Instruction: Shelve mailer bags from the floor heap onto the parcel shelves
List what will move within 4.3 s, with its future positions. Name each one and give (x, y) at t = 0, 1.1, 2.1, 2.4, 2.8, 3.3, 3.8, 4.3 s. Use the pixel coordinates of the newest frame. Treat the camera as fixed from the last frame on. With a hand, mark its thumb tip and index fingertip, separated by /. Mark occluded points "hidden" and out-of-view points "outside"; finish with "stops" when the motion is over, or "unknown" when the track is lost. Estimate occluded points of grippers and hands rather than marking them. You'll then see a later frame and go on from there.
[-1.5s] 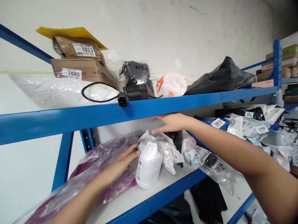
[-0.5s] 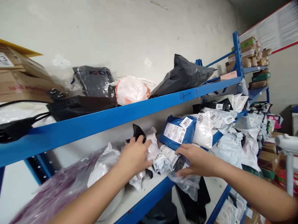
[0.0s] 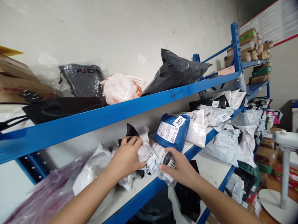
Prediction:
small black mailer bag: (132, 136) (131, 136) (129, 138) (126, 138) (130, 143) (127, 137) (124, 149) (124, 149)
pale pink plastic parcel: (144, 147) (144, 145) (144, 152) (143, 149) (145, 150) (147, 153) (146, 149) (144, 151)
small pale mailer labelled 6015: (153, 162) (151, 157) (157, 161) (156, 164) (155, 167) (155, 167) (155, 167) hidden
clear bag labelled 6014: (167, 163) (183, 162) stops
left hand: (142, 160)/(143, 145) (138, 158)/(142, 144) (140, 164)/(143, 145) (136, 160)/(135, 151) (127, 151)/(129, 133) (137, 149)/(142, 141) (144, 151)/(144, 134) (139, 162)/(143, 138)
right hand: (162, 165)/(166, 149) (153, 164)/(151, 155) (159, 165)/(155, 148) (144, 163)/(145, 144) (149, 152)/(150, 137) (146, 142)/(150, 136) (149, 134)/(150, 134) (139, 160)/(145, 153)

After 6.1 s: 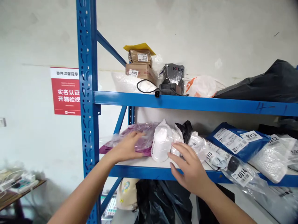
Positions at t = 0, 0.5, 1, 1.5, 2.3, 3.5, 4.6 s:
round white parcel: (162, 142) (162, 142) (161, 143) (160, 142) (158, 142) (161, 133) (161, 133)
pale pink plastic parcel: (197, 143) (197, 143) (197, 143) (197, 143) (197, 143) (199, 146) (202, 140)
left hand: (144, 152)/(147, 135) (141, 152)/(146, 132) (138, 141)/(139, 135) (134, 140)/(139, 130) (139, 140)/(140, 142) (191, 143)/(188, 123) (182, 137)/(177, 133)
right hand: (175, 162)/(168, 152) (177, 147)/(176, 133) (159, 148)/(156, 135) (159, 148)/(158, 136) (160, 147)/(159, 135) (196, 152)/(200, 139) (195, 141)/(195, 144)

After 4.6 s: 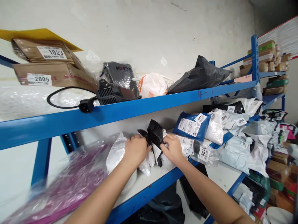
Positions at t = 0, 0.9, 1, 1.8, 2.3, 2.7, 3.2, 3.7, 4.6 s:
small white plastic parcel: (147, 159) (145, 159) (145, 160) (142, 160) (141, 148) (142, 147) (141, 148) (143, 157) (144, 159)
left hand: (150, 145)/(144, 143) (146, 149)/(147, 144) (146, 148)/(147, 148) (150, 160)/(149, 145) (151, 167)/(154, 166) (151, 160)/(154, 158) (150, 156)/(154, 151) (149, 157)/(154, 149) (144, 140)/(151, 132)
right hand: (164, 143)/(165, 146) (156, 140)/(157, 143) (158, 139)/(159, 142) (153, 142)/(150, 140) (154, 143)/(149, 134) (150, 144)/(154, 146) (153, 144)/(158, 146) (155, 150)/(159, 147) (157, 164)/(155, 166)

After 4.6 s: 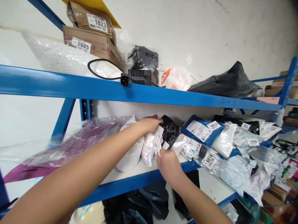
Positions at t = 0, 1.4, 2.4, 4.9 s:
left hand: (154, 130)/(162, 124) (149, 136)/(151, 138) (171, 132)/(165, 126) outside
right hand: (161, 155)/(158, 156) (161, 147)/(156, 135) (173, 164)/(171, 155) unknown

